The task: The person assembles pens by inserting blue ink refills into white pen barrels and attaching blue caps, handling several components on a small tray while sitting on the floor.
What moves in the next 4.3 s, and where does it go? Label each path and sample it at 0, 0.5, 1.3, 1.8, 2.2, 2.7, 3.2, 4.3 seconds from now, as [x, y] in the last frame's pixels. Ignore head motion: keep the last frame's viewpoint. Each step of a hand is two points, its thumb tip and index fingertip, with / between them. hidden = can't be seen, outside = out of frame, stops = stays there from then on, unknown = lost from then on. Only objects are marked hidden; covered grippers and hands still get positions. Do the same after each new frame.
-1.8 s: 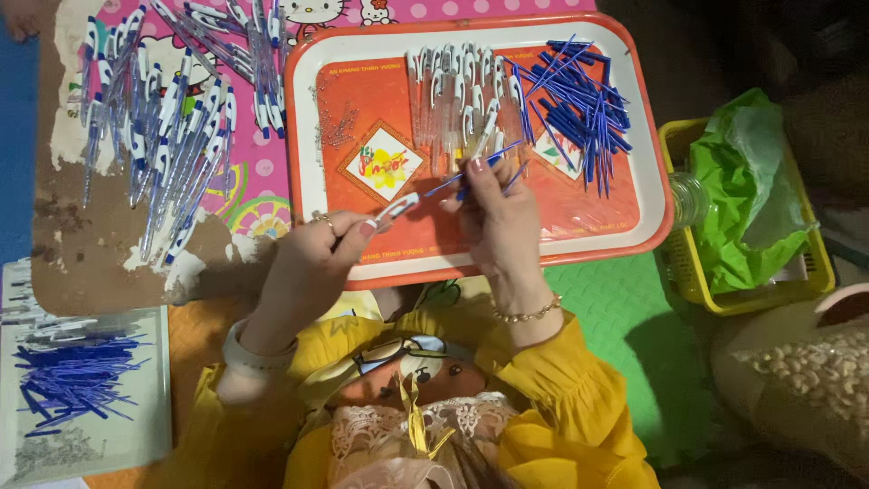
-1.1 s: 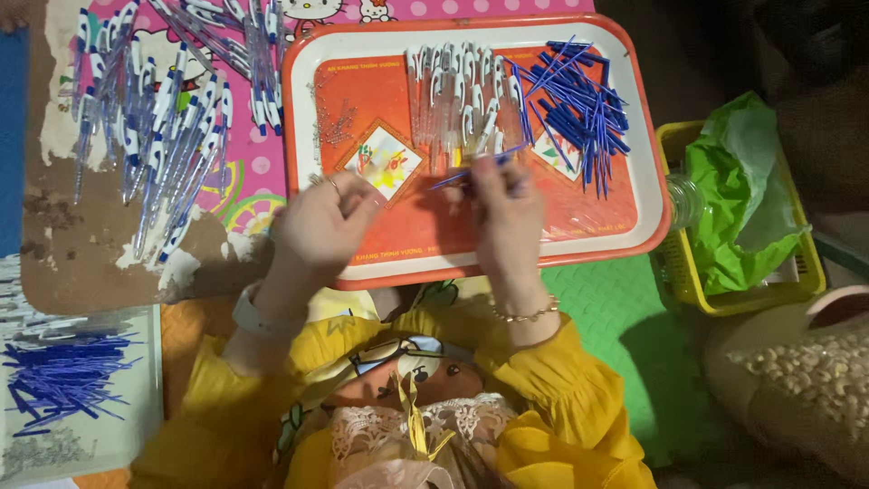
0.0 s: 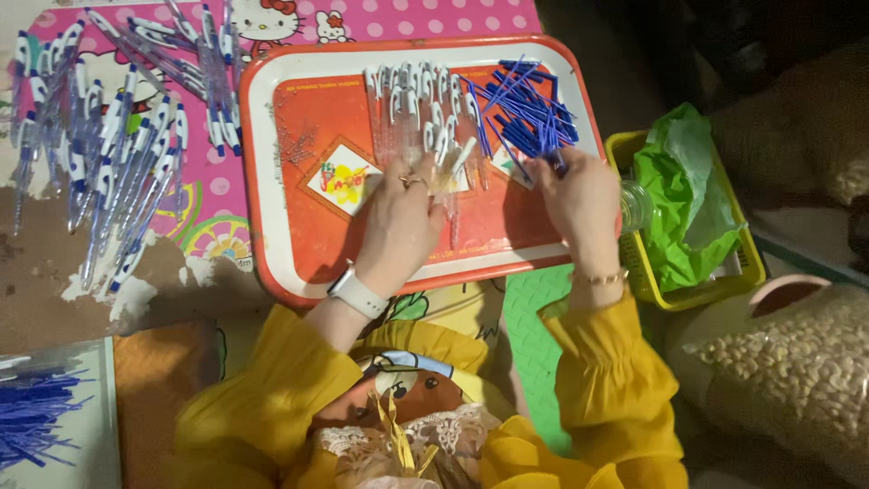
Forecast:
white and clear pen barrel: hidden hidden [255, 231] [331, 231] [330, 232] [329, 222] [331, 236] [297, 241]
left hand: [438, 210]/[429, 158] [323, 225]/[310, 179] [256, 197]/[249, 181] [332, 241]/[330, 215] [329, 243]/[328, 218] [331, 240]/[321, 213] [330, 248]/[337, 228] [294, 250]/[301, 234]
right hand: [529, 168]/[543, 170] [502, 174]/[507, 164] [361, 234]/[352, 213] [348, 231]/[345, 217] [347, 231]/[340, 221] [348, 225]/[337, 215] [367, 212]/[361, 202] [431, 169]/[423, 176]

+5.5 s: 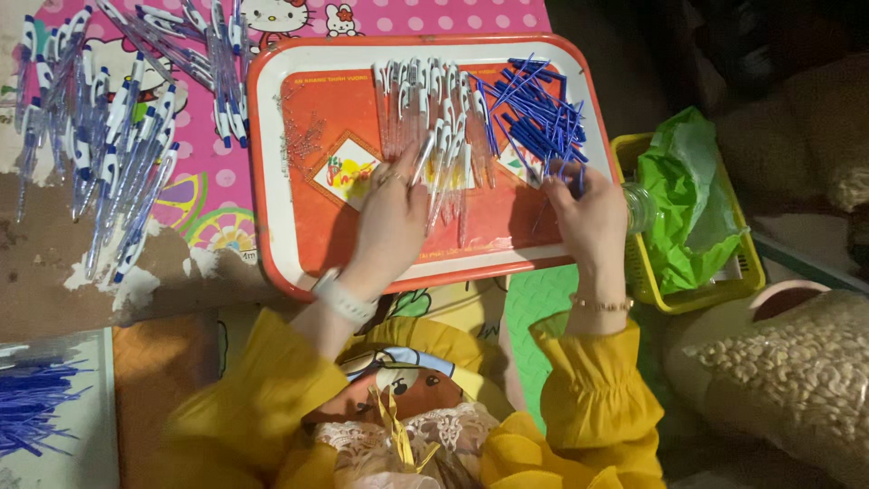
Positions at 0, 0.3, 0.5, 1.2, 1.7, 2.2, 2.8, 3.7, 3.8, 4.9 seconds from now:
white and clear pen barrel: [141, 235] [141, 235] [141, 235] [248, 230] [329, 225] [359, 232] [368, 244] [363, 242] [361, 245] [362, 254]
blue ink refill: [547, 197] [571, 148] hidden hidden hidden hidden hidden hidden hidden hidden
blue pen cap: hidden hidden hidden hidden hidden [380, 177] [392, 191] [381, 188] [384, 192] [413, 211]
left hand: [422, 190]/[419, 140] [432, 202]/[426, 155] [428, 218]/[426, 174] [156, 206]/[143, 193] [307, 229]/[311, 197] [359, 261]/[357, 239] [366, 264]/[358, 242] [361, 264]/[356, 242] [360, 264]/[355, 241] [347, 268]/[353, 247]
right hand: [547, 185]/[549, 169] [574, 125]/[589, 103] [559, 145]/[574, 126] [434, 215]/[432, 209] [375, 270]/[368, 259] [403, 238]/[401, 224] [384, 246]/[383, 230] [381, 242]/[377, 233] [380, 243]/[377, 234] [431, 184]/[404, 181]

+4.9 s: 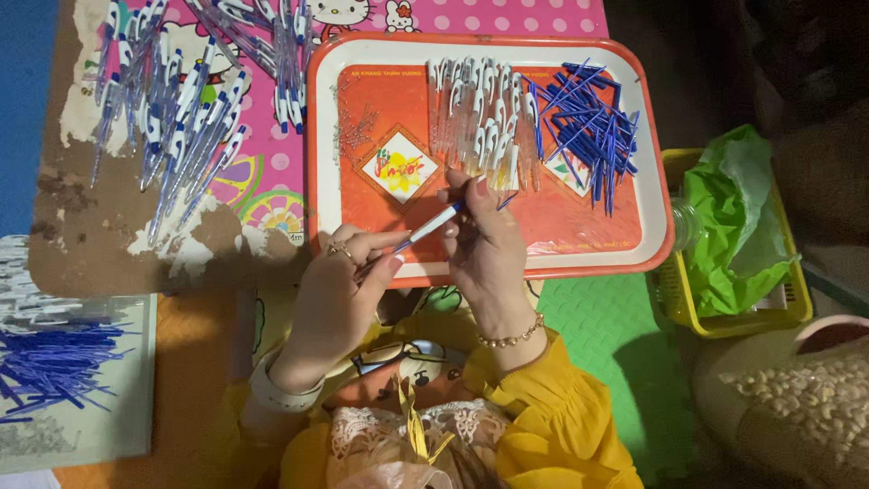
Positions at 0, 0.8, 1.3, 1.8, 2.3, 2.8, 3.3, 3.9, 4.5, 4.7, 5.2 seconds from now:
white and clear pen barrel: [405, 244] [350, 225] [392, 209] [353, 166] [436, 234] [423, 232] [449, 229] [450, 140] hidden hidden hidden
white and clear pen barrel: [216, 170] [216, 170] [216, 170] [216, 170] [216, 170] [216, 170] [216, 170] [216, 170] [216, 170] [216, 175] [357, 197]
blue ink refill: hidden [442, 196] [433, 213] [441, 247] [441, 247] [449, 252] [468, 242] hidden hidden hidden hidden
blue pen cap: [459, 206] [495, 182] [474, 198] [505, 197] [544, 227] [523, 248] [499, 262] hidden hidden hidden hidden
left hand: [392, 256]/[399, 237] [338, 229]/[350, 213] [398, 233]/[387, 230] [362, 193]/[353, 183] [429, 255]/[425, 255] [417, 258]/[414, 251] [438, 261]/[426, 261] [449, 177]/[446, 137] [361, 178]/[344, 157] [231, 177]/[220, 168] [364, 202]/[370, 188]
right hand: [481, 180]/[452, 176] [534, 164]/[506, 155] [512, 180]/[490, 167] [544, 172]/[519, 155] [581, 204]/[564, 196] [503, 251]/[507, 249] [479, 266]/[482, 255] [614, 110]/[638, 103] [505, 200]/[490, 182] [488, 209]/[490, 201] [463, 212]/[460, 203]

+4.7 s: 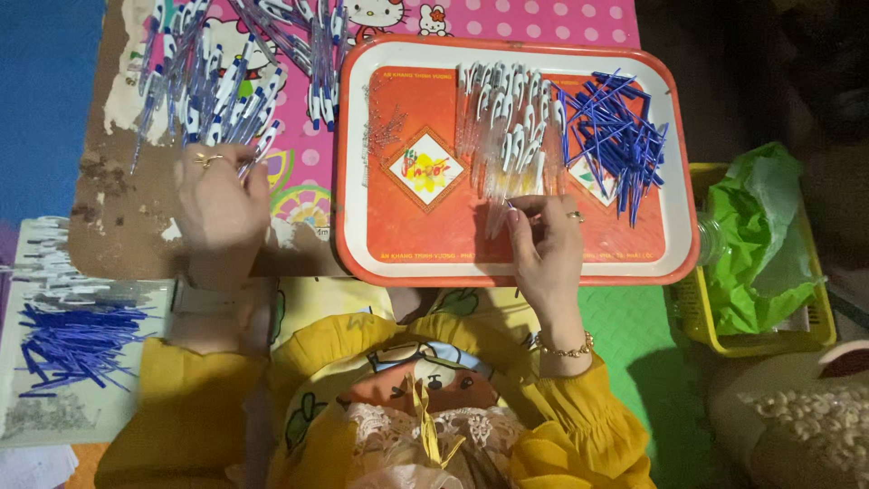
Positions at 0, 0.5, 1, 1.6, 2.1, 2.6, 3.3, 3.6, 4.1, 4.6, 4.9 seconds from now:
white and clear pen barrel: [248, 166] [387, 194] [442, 213] [439, 215] [427, 209] [443, 231] [443, 229] [438, 223] [455, 206] [400, 208] [368, 204]
blue pen cap: hidden [419, 139] [467, 164] [474, 176] [468, 178] [507, 208] [527, 199] [516, 199] [514, 198] [524, 199] [534, 196]
left hand: [262, 169]/[252, 159] [392, 199]/[397, 186] [443, 217]/[444, 203] [436, 219]/[443, 198] [424, 211]/[433, 194] [438, 237]/[461, 220] [442, 234]/[449, 225] [442, 227]/[448, 214] [450, 203]/[464, 186] [406, 217]/[412, 201] [374, 213]/[374, 201]
right hand: [513, 212]/[514, 205] [488, 214]/[486, 205] [462, 216]/[461, 203] [460, 220]/[458, 209] [476, 211]/[474, 190] [530, 200]/[515, 199] [506, 203]/[502, 204] [497, 207]/[492, 197] [498, 203]/[498, 220] [498, 203]/[501, 193] [514, 196]/[515, 187]

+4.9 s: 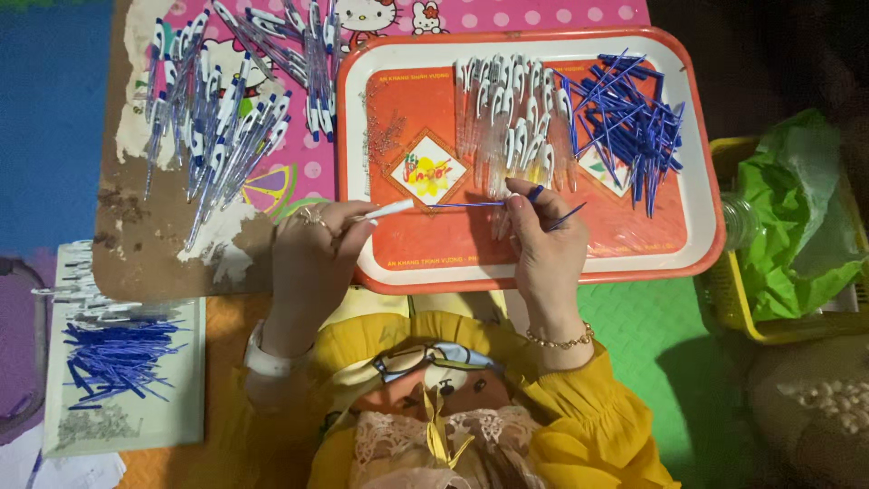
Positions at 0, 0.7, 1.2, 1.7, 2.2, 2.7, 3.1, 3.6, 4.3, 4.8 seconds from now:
white and clear pen barrel: [363, 216] [373, 167] [458, 197] [496, 184] [486, 199] [486, 199] hidden hidden hidden hidden
blue ink refill: [468, 205] [444, 229] [479, 241] [653, 157] hidden hidden hidden hidden hidden hidden
blue pen cap: [534, 193] [506, 200] [537, 215] [663, 143] hidden hidden hidden hidden hidden hidden
left hand: [372, 223]/[372, 210] [388, 167]/[368, 173] [455, 212]/[456, 200] [493, 212]/[492, 176] [418, 216]/[430, 205] [359, 211]/[365, 198] [264, 159]/[252, 154] [425, 213]/[426, 182] [433, 218]/[433, 184] [436, 217]/[432, 183]
right hand: [513, 195]/[514, 185] [486, 210]/[485, 198] [514, 219]/[512, 214] [656, 163]/[649, 146] [548, 220]/[543, 197] [449, 348]/[434, 304] [473, 234]/[449, 218] [461, 217]/[449, 188] [451, 213]/[447, 203] [453, 208]/[446, 201]

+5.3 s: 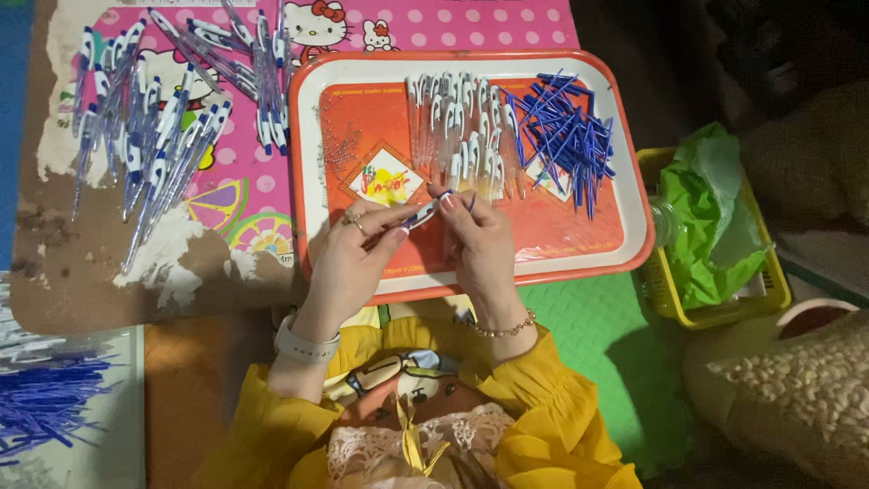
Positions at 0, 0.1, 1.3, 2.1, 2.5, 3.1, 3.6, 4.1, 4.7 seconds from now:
white and clear pen barrel: [403, 227] [406, 231] [349, 234] [385, 216] [445, 200] [444, 206] [444, 206] [444, 206] hidden
blue ink refill: hidden hidden [405, 224] [428, 226] [553, 170] hidden hidden hidden hidden
left hand: [402, 231]/[413, 208] [405, 229]/[421, 209] [378, 224]/[367, 225] [389, 223]/[402, 192] [444, 224]/[450, 194] [351, 283]/[334, 259] [340, 193]/[331, 187] [192, 168]/[182, 160] [386, 210]/[404, 202]
right hand: [444, 197]/[436, 202] [462, 196]/[453, 194] [410, 227]/[405, 221] [438, 227]/[431, 209] [539, 184]/[546, 182] [544, 206]/[541, 193] [532, 209]/[530, 199] [532, 205]/[529, 195] [423, 219]/[420, 209]

